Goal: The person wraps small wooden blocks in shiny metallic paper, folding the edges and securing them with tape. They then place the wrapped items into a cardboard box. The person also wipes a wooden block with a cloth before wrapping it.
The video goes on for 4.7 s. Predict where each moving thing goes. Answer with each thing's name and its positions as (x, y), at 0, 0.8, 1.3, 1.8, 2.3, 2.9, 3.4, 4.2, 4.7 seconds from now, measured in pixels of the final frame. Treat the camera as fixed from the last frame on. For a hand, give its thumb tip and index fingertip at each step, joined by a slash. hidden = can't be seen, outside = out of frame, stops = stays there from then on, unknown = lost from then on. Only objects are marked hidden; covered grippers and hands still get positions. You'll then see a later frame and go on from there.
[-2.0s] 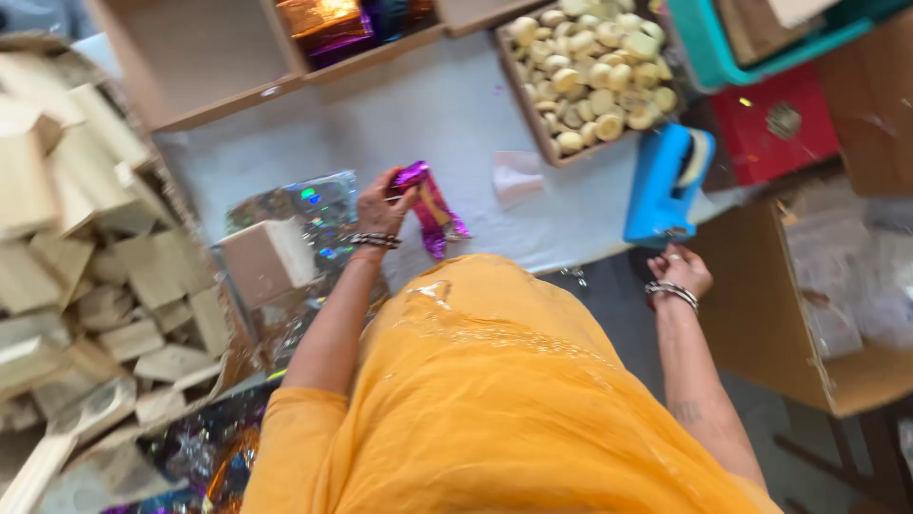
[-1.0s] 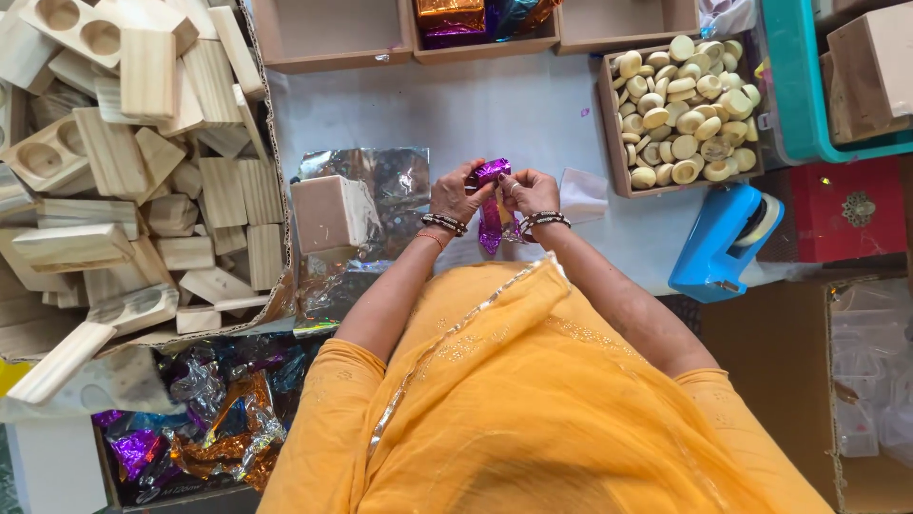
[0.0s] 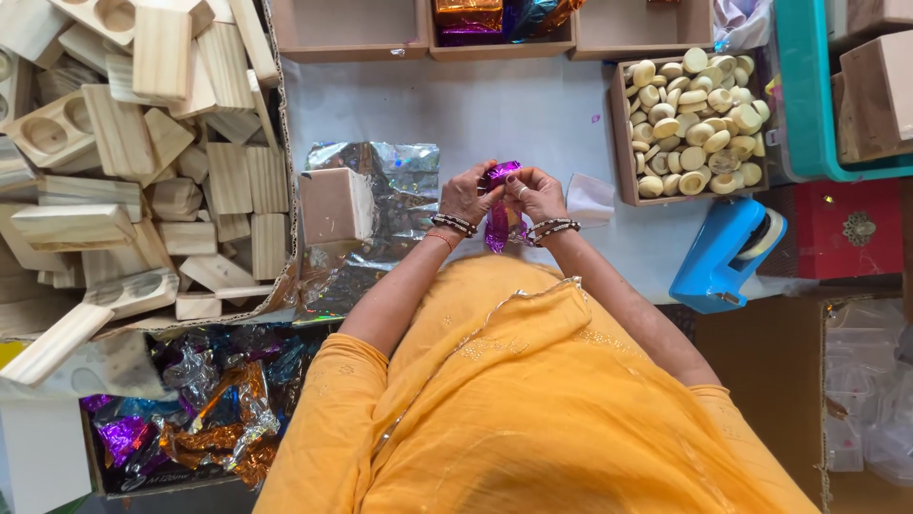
left hand: (505, 186)/(494, 161) (502, 188)/(493, 162) (503, 186)/(492, 162) (503, 188)/(493, 163) (504, 189)/(493, 165) (502, 189)/(493, 164) (503, 187)/(491, 164) (503, 188)/(490, 164) (482, 182)/(470, 170)
right hand: (512, 176)/(510, 177) (511, 179)/(513, 183) (527, 197)/(526, 198) (518, 172)/(511, 173) (513, 179)/(506, 178) (514, 179)/(513, 185) (523, 190)/(516, 188) (516, 190)/(509, 183) (552, 170)/(540, 170)

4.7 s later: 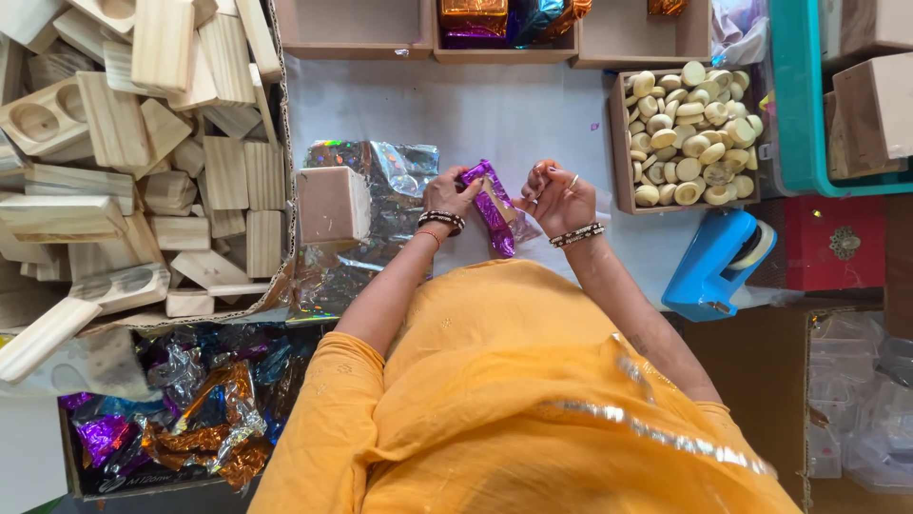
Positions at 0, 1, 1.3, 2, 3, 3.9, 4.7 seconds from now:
piece of clear tape: (541, 171) (527, 183) (532, 179) (528, 187) (565, 184) (550, 185) (508, 191)
left hand: (481, 180)/(469, 168) (522, 187)/(534, 180) (537, 203)/(533, 179) (523, 194)/(528, 193) (518, 216)/(521, 210) (471, 166)/(475, 159) (479, 180)/(478, 157)
right hand: (554, 171)/(542, 171) (552, 193)/(535, 184) (548, 195)/(533, 177) (538, 204)/(533, 185) (580, 177)/(570, 172) (553, 181)/(555, 179) (517, 190)/(513, 195)

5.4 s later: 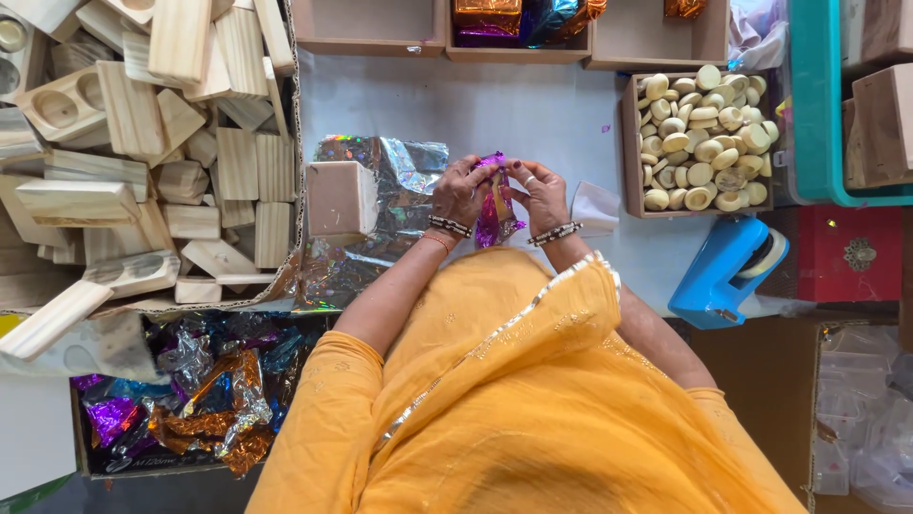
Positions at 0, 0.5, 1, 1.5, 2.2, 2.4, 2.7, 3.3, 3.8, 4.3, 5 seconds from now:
wooden block in purple foil: (495, 198) (490, 204) (490, 198) (489, 202) (490, 201) (490, 199) (492, 199) (494, 202) (501, 205) (519, 177) (511, 179)
left hand: (484, 183)/(493, 163) (485, 184)/(490, 167) (487, 185)/(491, 168) (488, 184)/(490, 167) (485, 186)/(489, 161) (484, 186)/(488, 162) (485, 188)/(489, 165) (478, 189)/(474, 165) (469, 199)/(482, 154) (495, 196)/(490, 161) (493, 189)/(495, 178)
right hand: (517, 163)/(511, 164) (504, 172)/(506, 175) (510, 158)/(509, 165) (502, 169)/(505, 172) (502, 172)/(504, 177) (506, 175)/(504, 180) (503, 176)/(503, 187) (515, 188)/(519, 187) (557, 223)/(562, 216) (546, 206)/(547, 199) (521, 186)/(511, 170)

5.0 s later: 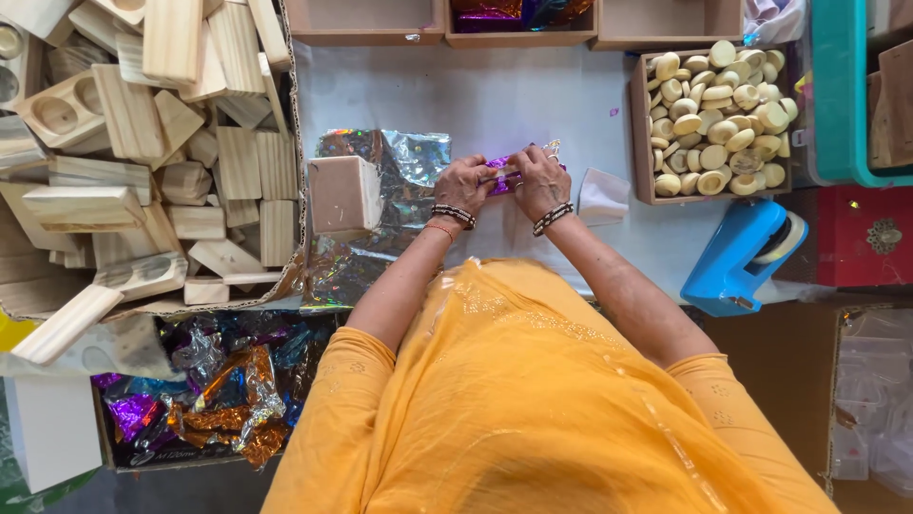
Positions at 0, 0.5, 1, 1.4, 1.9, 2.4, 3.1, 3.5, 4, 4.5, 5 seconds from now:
wooden block in purple foil: (509, 173) (505, 175) (516, 172) (513, 170) (522, 168) (528, 159) (530, 163) (530, 161) (531, 166) (530, 172) (526, 178)
left hand: (493, 182)/(495, 171) (493, 181)/(495, 173) (494, 180)/(494, 174) (494, 181)/(492, 172) (498, 194)/(491, 157) (518, 180)/(499, 150) (521, 168)/(514, 166) (524, 189)/(511, 132) (527, 176)/(512, 142) (519, 157)/(514, 151) (506, 191)/(512, 151)
right hand: (522, 179)/(510, 162) (510, 179)/(508, 169) (508, 193)/(504, 182) (516, 193)/(511, 178) (539, 203)/(537, 198) (538, 173)/(543, 151) (518, 190)/(528, 167) (535, 182)/(539, 155) (539, 182)/(547, 143) (547, 192)/(547, 155) (544, 194)/(544, 158)

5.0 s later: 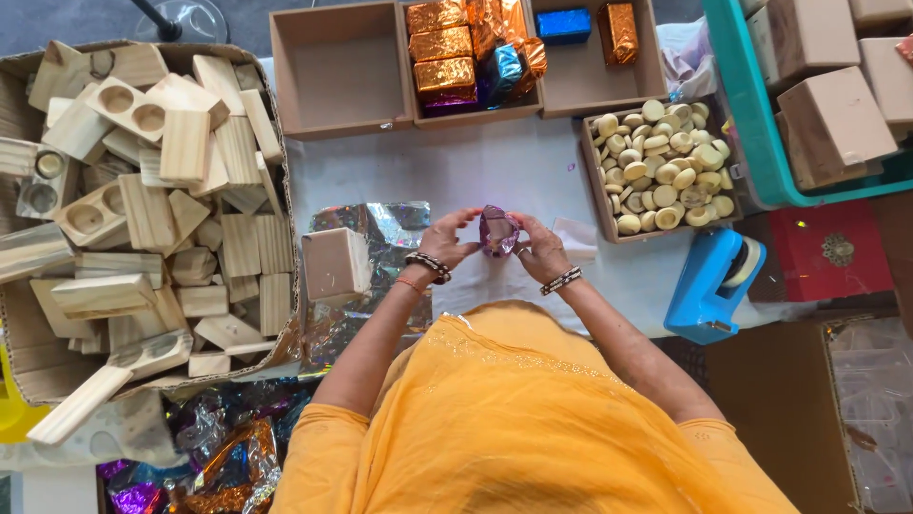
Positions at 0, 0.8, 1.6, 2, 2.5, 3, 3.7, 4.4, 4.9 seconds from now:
wooden block in purple foil: (496, 231) (503, 226) (500, 229) (498, 228) (500, 229) (500, 226) (499, 224) (489, 244) (487, 269)
left hand: (480, 245)/(480, 210) (496, 234)/(493, 219) (494, 232)/(495, 224) (495, 237)/(495, 229) (493, 238)/(493, 235) (493, 243)/(494, 236) (500, 235)/(494, 223) (494, 224)/(487, 216) (477, 241)/(482, 245)
right hand: (515, 244)/(509, 213) (506, 233)/(517, 210) (508, 229)/(509, 224) (510, 235)/(509, 230) (513, 241)/(502, 238) (505, 246)/(502, 238) (507, 232)/(503, 208) (503, 224)/(501, 209) (494, 239)/(488, 234)

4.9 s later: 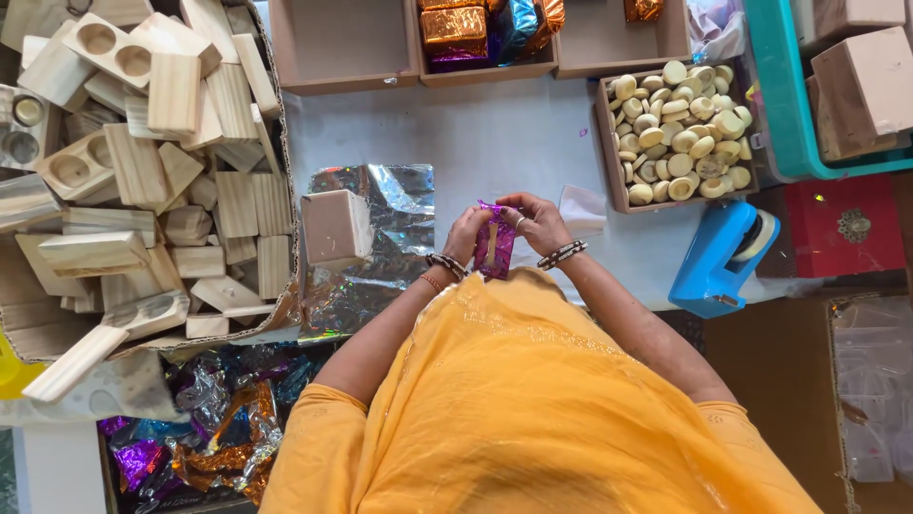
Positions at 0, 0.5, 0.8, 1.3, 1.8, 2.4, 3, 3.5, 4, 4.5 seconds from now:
wooden block in purple foil: (495, 240) (495, 219) (489, 199) (525, 217) (498, 221) (471, 222) stops
left hand: (486, 210)/(491, 214) (488, 195)/(494, 192) (480, 175)/(487, 173) (522, 195)/(525, 192) (498, 203)/(495, 202) (471, 201)/(467, 202) stops
right hand: (505, 209)/(498, 203) (518, 191)/(515, 176) (600, 202)/(591, 201) (543, 200)/(548, 195) (548, 220)/(556, 210) (749, 294)/(747, 300) (765, 311)/(752, 313) (732, 310)/(728, 315) (727, 315)/(722, 319) (723, 316)/(719, 319)

